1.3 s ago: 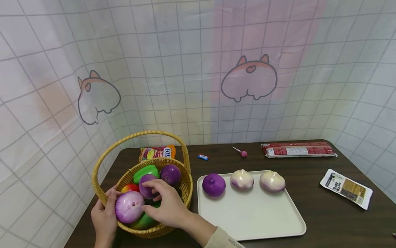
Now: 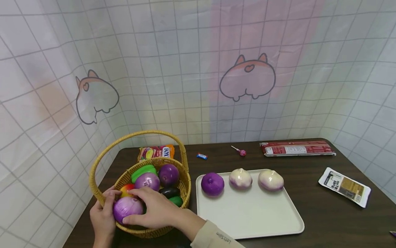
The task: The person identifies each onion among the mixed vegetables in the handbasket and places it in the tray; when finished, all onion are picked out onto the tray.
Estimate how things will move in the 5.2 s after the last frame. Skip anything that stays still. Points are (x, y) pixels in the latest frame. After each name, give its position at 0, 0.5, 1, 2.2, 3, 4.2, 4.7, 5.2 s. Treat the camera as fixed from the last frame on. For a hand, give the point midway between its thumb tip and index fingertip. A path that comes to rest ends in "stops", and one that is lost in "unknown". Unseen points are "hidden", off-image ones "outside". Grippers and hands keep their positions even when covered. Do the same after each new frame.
purple onion with pale underside: (128, 210) (131, 212) (143, 205) (208, 202) (221, 207) (218, 210) stops
right hand: (129, 202) (130, 206) (139, 199) (205, 199) (219, 202) (216, 209) (217, 204) (218, 203)

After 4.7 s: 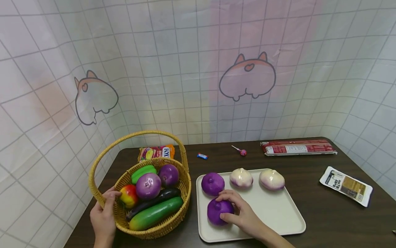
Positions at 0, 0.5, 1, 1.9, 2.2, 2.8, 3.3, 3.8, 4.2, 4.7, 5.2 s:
white and purple onion: (148, 187) (148, 187) (148, 187) (148, 187) (148, 187) (148, 187) (147, 186) (143, 196) (141, 199) (130, 209) (132, 212)
right hand: (217, 205) (219, 204) (218, 204) (218, 196) (196, 197) (154, 185) (147, 179) (143, 190) (141, 199) (137, 204) (136, 204)

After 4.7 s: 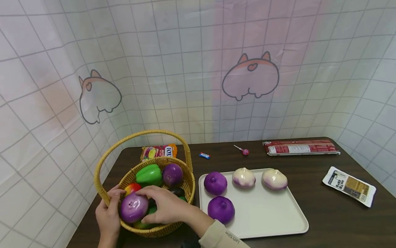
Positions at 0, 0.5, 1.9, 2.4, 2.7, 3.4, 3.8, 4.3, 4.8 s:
white and purple onion: (134, 207) (136, 210) (146, 208) (155, 208) (166, 204) (198, 198) (219, 189) (242, 191) (257, 193)
right hand: (141, 203) (140, 202) (146, 205) (151, 204) (163, 201) (198, 189) (218, 181) (240, 182) (254, 187)

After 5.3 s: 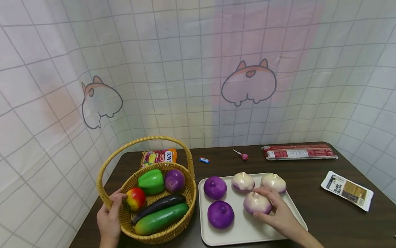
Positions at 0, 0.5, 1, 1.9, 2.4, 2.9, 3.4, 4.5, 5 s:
right hand: (251, 199) (251, 201) (249, 203) (251, 198) (250, 186) (205, 190) (177, 185) (167, 171) (166, 178)

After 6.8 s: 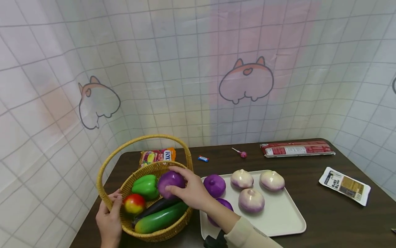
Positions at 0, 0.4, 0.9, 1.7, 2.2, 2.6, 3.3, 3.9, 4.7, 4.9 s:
white and purple onion: (171, 185) (182, 189) (205, 188) (255, 177) (279, 182) (287, 184) (286, 198) (283, 201) stops
right hand: (168, 175) (180, 183) (201, 184) (249, 175) (275, 175) (284, 176) (280, 192) (276, 197) (276, 200) (279, 194)

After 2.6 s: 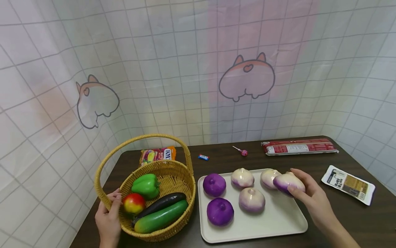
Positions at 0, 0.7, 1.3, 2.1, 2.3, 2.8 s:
white and purple onion: (288, 184) (287, 198) (284, 201) stops
right hand: (285, 175) (281, 191) (277, 196) (277, 199) (280, 194) (289, 185)

